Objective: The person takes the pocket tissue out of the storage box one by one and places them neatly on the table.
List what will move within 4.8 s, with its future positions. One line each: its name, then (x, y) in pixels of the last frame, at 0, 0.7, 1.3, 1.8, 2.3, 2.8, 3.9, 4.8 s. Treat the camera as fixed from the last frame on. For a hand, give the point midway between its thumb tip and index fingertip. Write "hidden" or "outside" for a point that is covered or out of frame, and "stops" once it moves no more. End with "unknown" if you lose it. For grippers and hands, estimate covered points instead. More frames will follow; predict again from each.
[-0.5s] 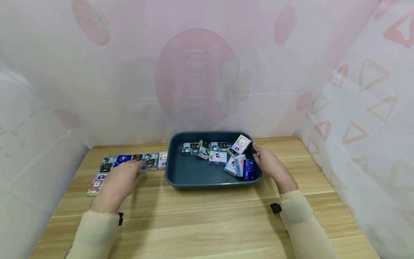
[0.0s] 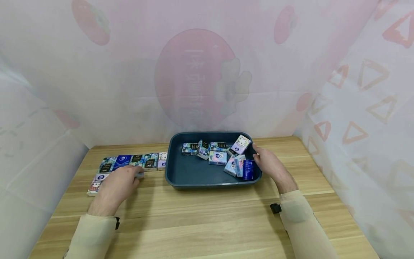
light blue pastel tissue pack: (138, 175) (136, 178) (134, 180) (134, 181) hidden hidden (130, 181) (130, 181)
left hand: (136, 176) (138, 177) (136, 181) (135, 182) (147, 174) (164, 167) (201, 154) (202, 155)

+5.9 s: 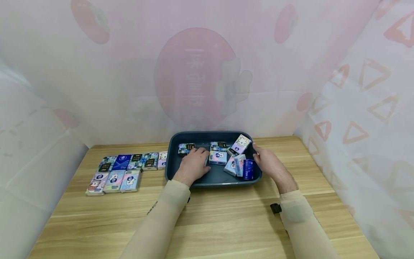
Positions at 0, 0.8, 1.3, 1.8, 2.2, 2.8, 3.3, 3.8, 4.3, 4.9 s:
black and blue floral tissue pack: (205, 155) (205, 156) (193, 155) (179, 153) (164, 155) (152, 168) (152, 172) (149, 172) (150, 174) (149, 178)
left hand: (204, 159) (200, 158) (191, 154) (174, 151) (158, 151) (148, 163) (148, 168) (148, 174) (147, 180) (149, 173)

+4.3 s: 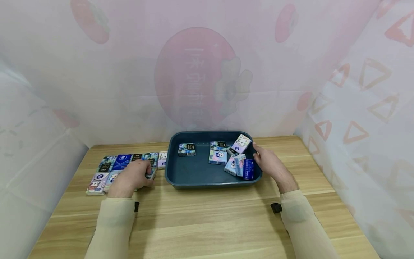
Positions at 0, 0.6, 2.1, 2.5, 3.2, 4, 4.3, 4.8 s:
light blue and pink tissue pack: (218, 157) (218, 157) (218, 157) (218, 157) (221, 155) (230, 157) (229, 159) (227, 162)
dark teal plastic storage box: (213, 160) (213, 160) (213, 160) (213, 160) (213, 160) (222, 156) stops
left hand: (147, 180) (150, 173) (194, 158) (207, 159) (220, 161) (226, 156) (226, 157) (223, 162)

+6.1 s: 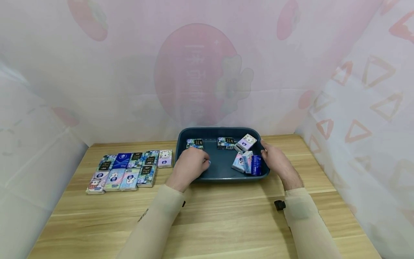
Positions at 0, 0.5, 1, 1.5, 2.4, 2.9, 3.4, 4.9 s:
light blue and pink tissue pack: (208, 163) (192, 158) (178, 154) (162, 156) (166, 164) (168, 168) (167, 171) (162, 173)
left hand: (204, 161) (189, 157) (174, 151) (160, 156) (163, 165) (164, 173) (165, 174) (214, 162)

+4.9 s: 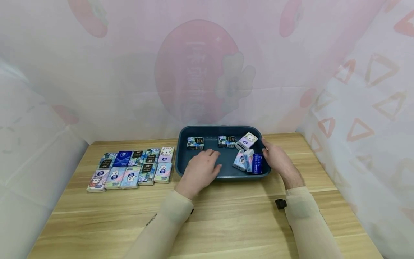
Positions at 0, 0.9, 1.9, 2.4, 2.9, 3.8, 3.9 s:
dark blue tissue pack: (257, 163) (257, 163) (258, 164) (256, 166) (252, 165) (217, 153) (212, 152)
left hand: (215, 160) (243, 157) (251, 162) (252, 162) (248, 161) (215, 149) (210, 148)

